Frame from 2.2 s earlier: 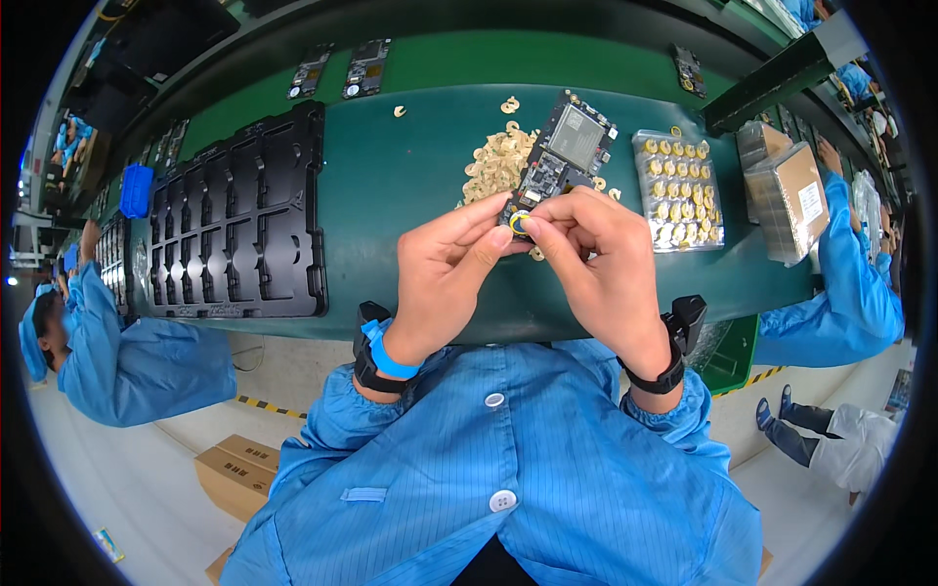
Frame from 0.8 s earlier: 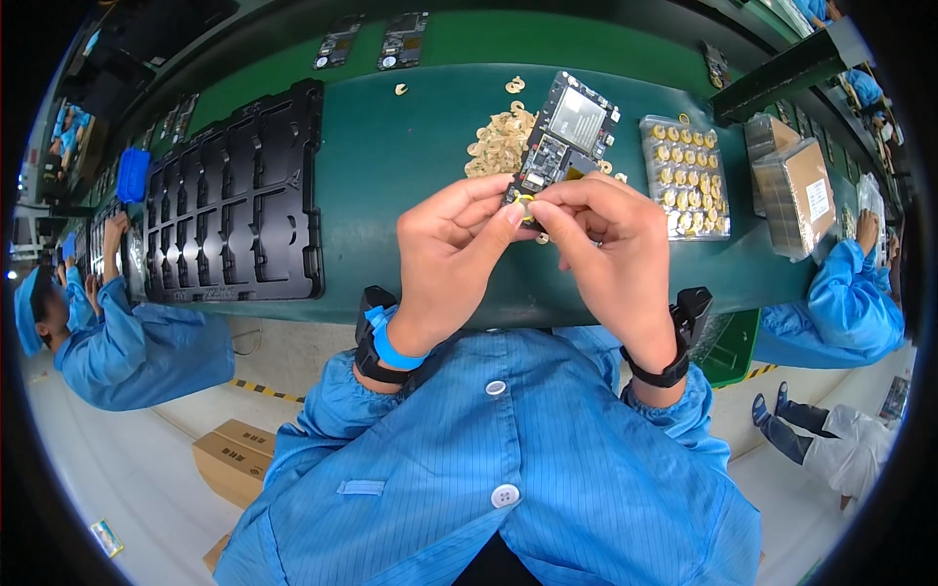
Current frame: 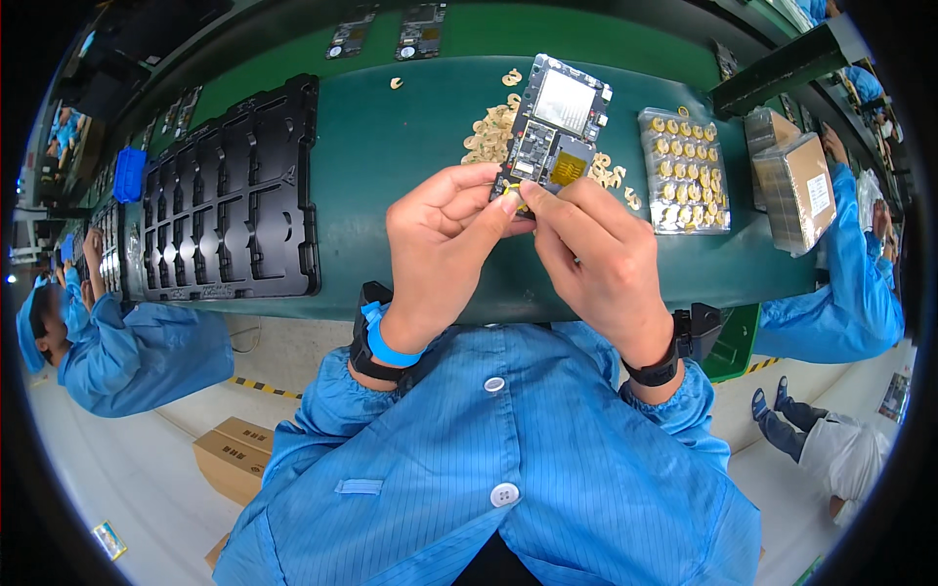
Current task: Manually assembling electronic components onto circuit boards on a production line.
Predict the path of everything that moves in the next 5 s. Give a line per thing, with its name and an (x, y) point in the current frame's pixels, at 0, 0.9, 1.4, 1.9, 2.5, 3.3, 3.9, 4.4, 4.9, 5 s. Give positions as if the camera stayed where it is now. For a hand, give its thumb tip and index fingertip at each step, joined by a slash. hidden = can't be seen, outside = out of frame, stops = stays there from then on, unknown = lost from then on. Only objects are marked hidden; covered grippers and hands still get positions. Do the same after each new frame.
black circuit board with silver shield: (553, 133) (553, 134) (552, 138) (549, 139) (560, 144) (560, 147) (607, 38) (665, 30) stops
black circuit board with silver shield: (421, 31) (421, 31) (421, 31) (421, 31) (421, 31) (421, 31) (421, 31) (534, 7) (516, 83) (524, 126)
small yellow ring: (514, 198) (515, 196) (515, 201) (517, 203) (525, 212) (525, 214) (597, 65) (649, 43) stops
left hand: (508, 196)/(508, 168) (505, 196)/(508, 167) (506, 197)/(509, 174) (510, 199)/(510, 177) (520, 211)/(512, 185) (520, 211)/(515, 187) (497, 202)/(499, 161) (459, 204)/(470, 186) (487, 179)/(497, 165) (505, 187)/(514, 171)
right hand: (543, 225)/(533, 189) (552, 191)/(584, 169) (553, 200)/(586, 143) (554, 199)/(585, 145) (543, 199)/(570, 151) (546, 198)/(571, 156) (613, 56)/(622, 48) (542, 46)/(565, 24) (518, 107)/(527, 88) (532, 148)/(541, 130)

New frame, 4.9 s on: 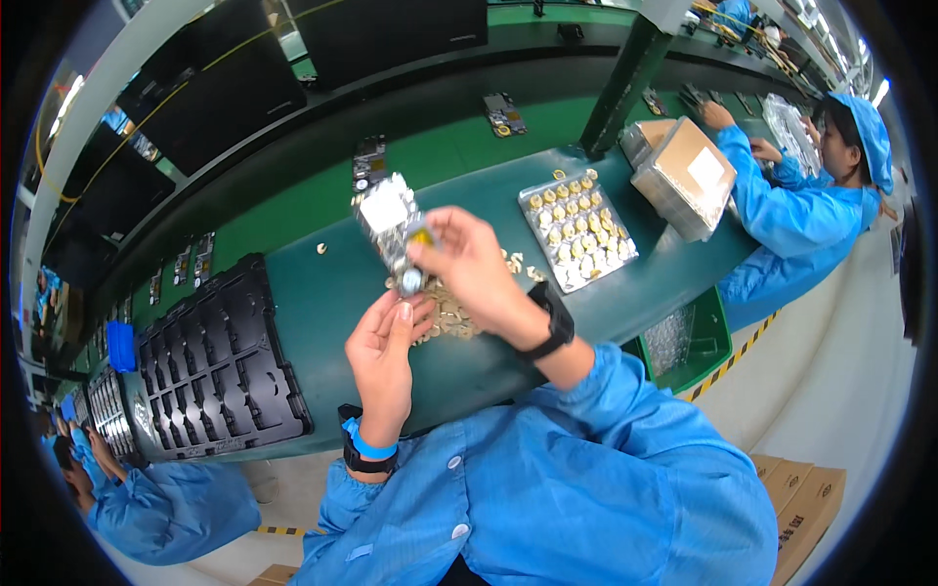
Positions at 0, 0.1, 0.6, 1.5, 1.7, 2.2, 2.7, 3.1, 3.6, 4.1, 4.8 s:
black circuit board with silver shield: (397, 231) (420, 260) (433, 270) (441, 278) (443, 281) (374, 312) (311, 338) (355, 329) (430, 290) (446, 283) (453, 285)
small yellow ring: hidden hidden (596, 229) (469, 318) (469, 322) (478, 303) (475, 295) (473, 288) (441, 329) (477, 301) (453, 329)
left hand: (407, 309)/(413, 294) (422, 311)/(427, 295) (424, 315)/(412, 282) (455, 323)/(457, 318) (452, 324)/(454, 318) (458, 324)/(452, 316) (410, 311)/(410, 308) (441, 317)/(438, 311) (432, 331)/(440, 324) (433, 329)/(422, 288) (429, 331)/(437, 307)
right hand: (410, 245)/(414, 225) (429, 275)/(434, 257) (597, 230)/(607, 228) (480, 319)/(474, 309) (482, 327)/(479, 319) (477, 319)/(479, 317) (501, 248)/(505, 256) (470, 305)/(459, 297) (458, 333)/(447, 315) (479, 305)/(479, 305) (455, 329)/(464, 327)

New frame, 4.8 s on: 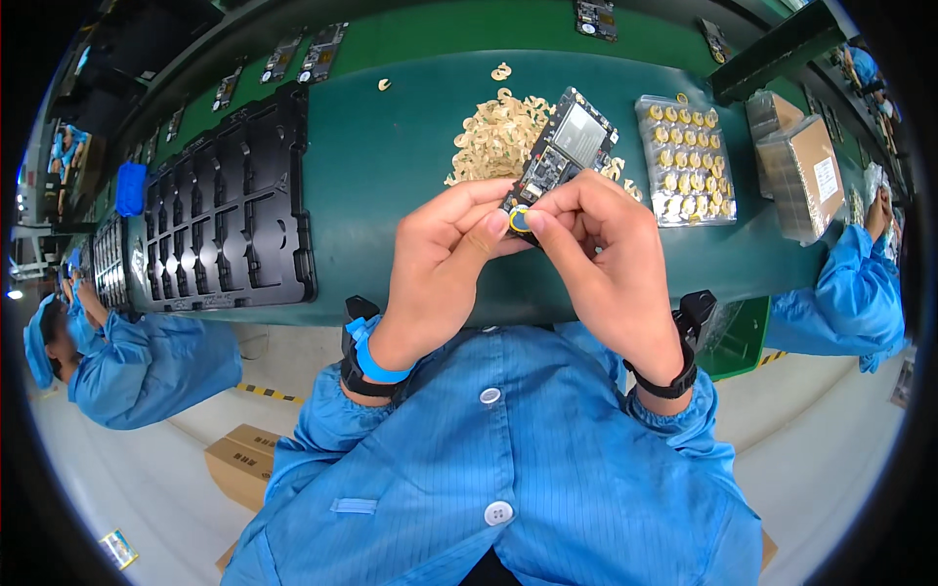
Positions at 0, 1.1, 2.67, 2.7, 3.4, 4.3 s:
black circuit board with silver shield: (560, 161) (552, 158) (547, 94) (554, 75) (628, 7) (628, 7)
black circuit board with silver shield: (595, 18) (595, 18) (595, 18) (595, 18) (668, 25) (621, 163)
small yellow ring: (520, 220) (499, 217) (518, 131) (525, 107) (681, 29) (681, 29)
left hand: (504, 211)/(518, 186) (501, 208)/(508, 176) (495, 190)/(494, 153) (493, 186)/(489, 148) (467, 204)/(474, 178) (547, 217)/(562, 207)
right hand: (538, 220)/(549, 221) (533, 220)/(538, 212) (565, 140)/(574, 156) (571, 113)/(579, 131) (667, 38)/(685, 29) (586, 211)/(589, 184)

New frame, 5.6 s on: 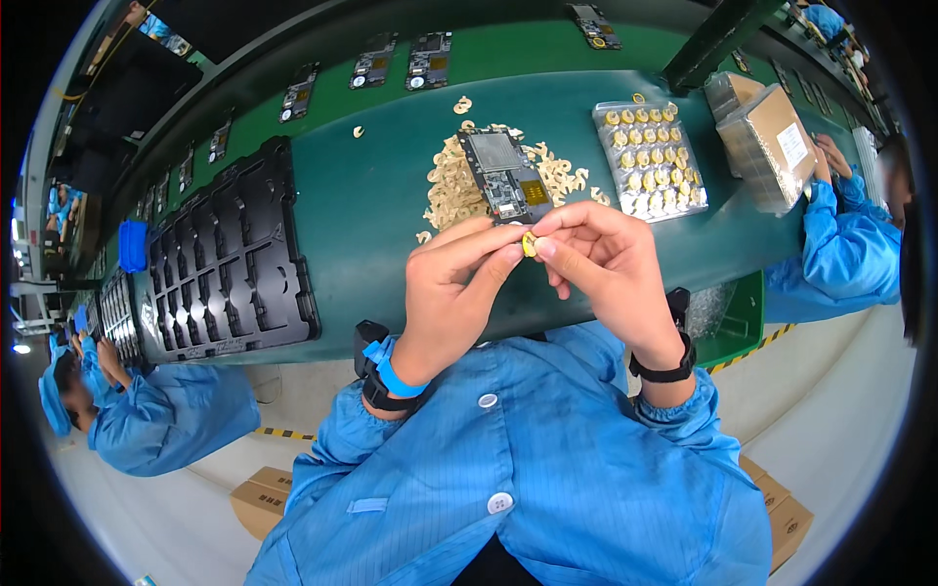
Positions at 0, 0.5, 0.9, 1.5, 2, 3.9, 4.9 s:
black circuit board with silver shield: (506, 177) (487, 184) (483, 191) (485, 189) (493, 196) (522, 187) (523, 186)
small yellow ring: (529, 245) (514, 240) (515, 246) (509, 235) (504, 232) (502, 245) (504, 246)
left hand: (512, 251)/(519, 230) (504, 245)/(508, 229) (501, 249)/(501, 231) (495, 251)/(497, 234) (487, 243)/(491, 233) (472, 244)/(479, 206) (477, 248)/(480, 207)
right hand: (546, 245)/(534, 230) (533, 254)/(527, 236) (530, 260)/(530, 248) (516, 255)/(522, 242) (568, 202)/(569, 215) (515, 243)/(518, 242) (509, 246)/(516, 244)

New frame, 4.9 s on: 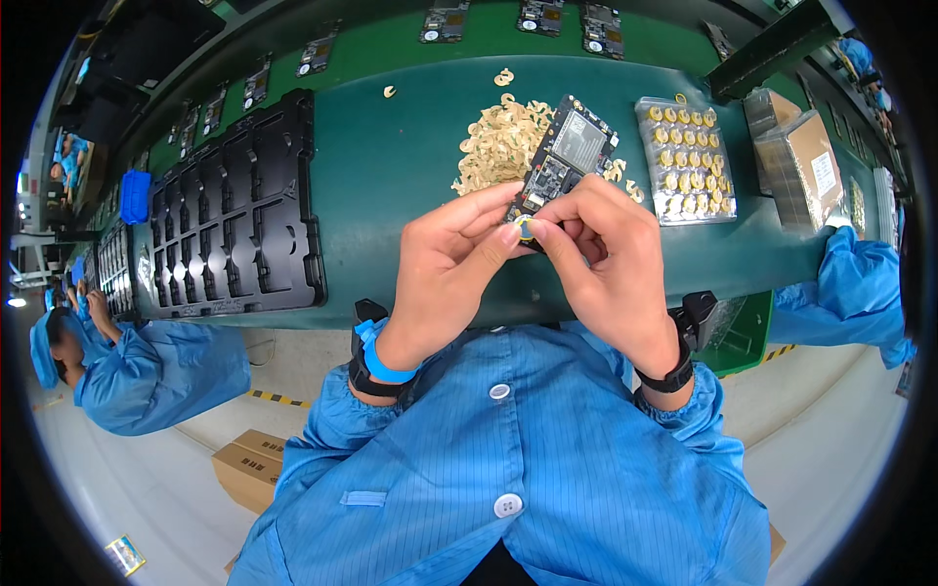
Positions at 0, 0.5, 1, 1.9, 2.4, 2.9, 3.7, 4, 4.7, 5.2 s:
black circuit board with silver shield: (563, 167) (559, 164) (554, 160) (558, 172) (551, 171) (548, 162) (558, 77) stops
black circuit board with silver shield: (444, 21) (444, 21) (444, 21) (444, 21) (444, 21) (444, 21) outside (537, 6) (583, 219) (491, 322)
small yellow ring: (525, 229) (520, 224) (514, 221) (509, 221) (507, 221) (510, 219) (517, 31) stops
left hand: (513, 225)/(518, 182) (514, 225)/(517, 179) (505, 224)/(511, 175) (510, 220)/(510, 180) (505, 218)/(506, 182) (505, 216)/(505, 179) (441, 221)/(449, 189) (433, 229)/(442, 208) (517, 255)/(526, 238) (455, 335)/(458, 296)
right hand: (546, 227)/(554, 226) (540, 226)/(551, 225) (532, 227)/(537, 220) (555, 218)/(581, 231) (550, 214)/(577, 229) (552, 209)/(578, 227) (525, 17)/(545, 17) (538, 15)/(553, 6) (555, 222)/(571, 198) (695, 186)/(697, 174)

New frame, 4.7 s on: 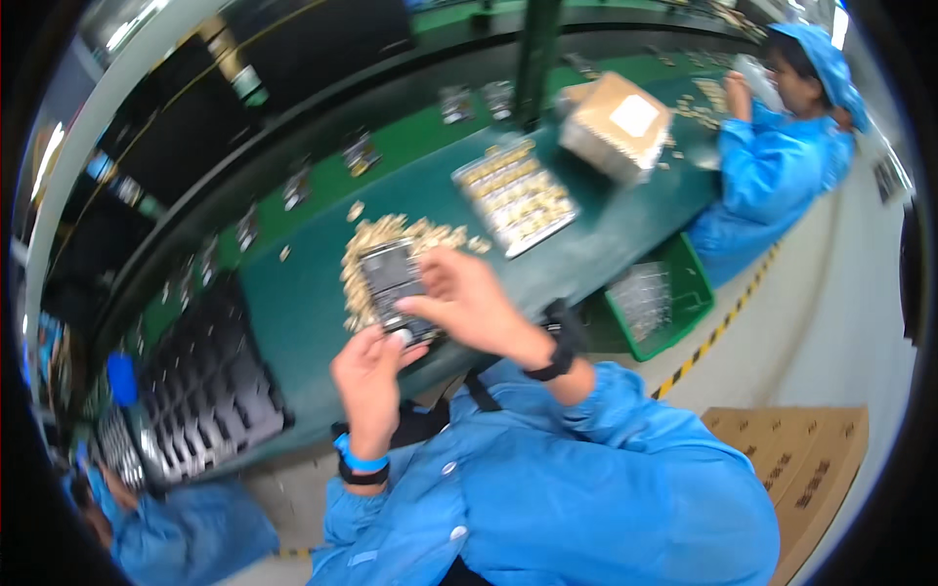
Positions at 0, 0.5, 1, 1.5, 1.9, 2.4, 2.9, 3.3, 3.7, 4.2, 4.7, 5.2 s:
black circuit board with silver shield: (399, 290) (382, 394) (364, 451) (346, 377) (325, 384) (319, 410) (329, 403) (311, 406) (307, 375) (350, 367) (357, 394) (367, 375)
small yellow ring: hidden hidden hidden (410, 356) (395, 370) (405, 368) (403, 363) (370, 367) (373, 362) (410, 363) (412, 377) (415, 362)
left hand: (394, 338)/(397, 324) (382, 414)/(374, 386) (405, 414)/(408, 396) (402, 372)/(402, 358) (391, 378)/(393, 373) (388, 380)/(391, 372) (393, 379)/(392, 368) (368, 377)/(369, 368) (368, 372)/(369, 365) (401, 372)/(401, 361) (412, 386)/(415, 375) (396, 384)/(378, 350)
right hand: (407, 303)/(412, 281) (518, 214)/(517, 204) (520, 181)/(516, 174) (417, 354)/(408, 346) (409, 372)/(407, 365) (418, 364)/(419, 364) (416, 347)/(420, 352) (410, 240)/(415, 241) (394, 351)/(384, 337) (421, 362)/(416, 353) (432, 372)/(419, 367) (423, 361)/(421, 358)

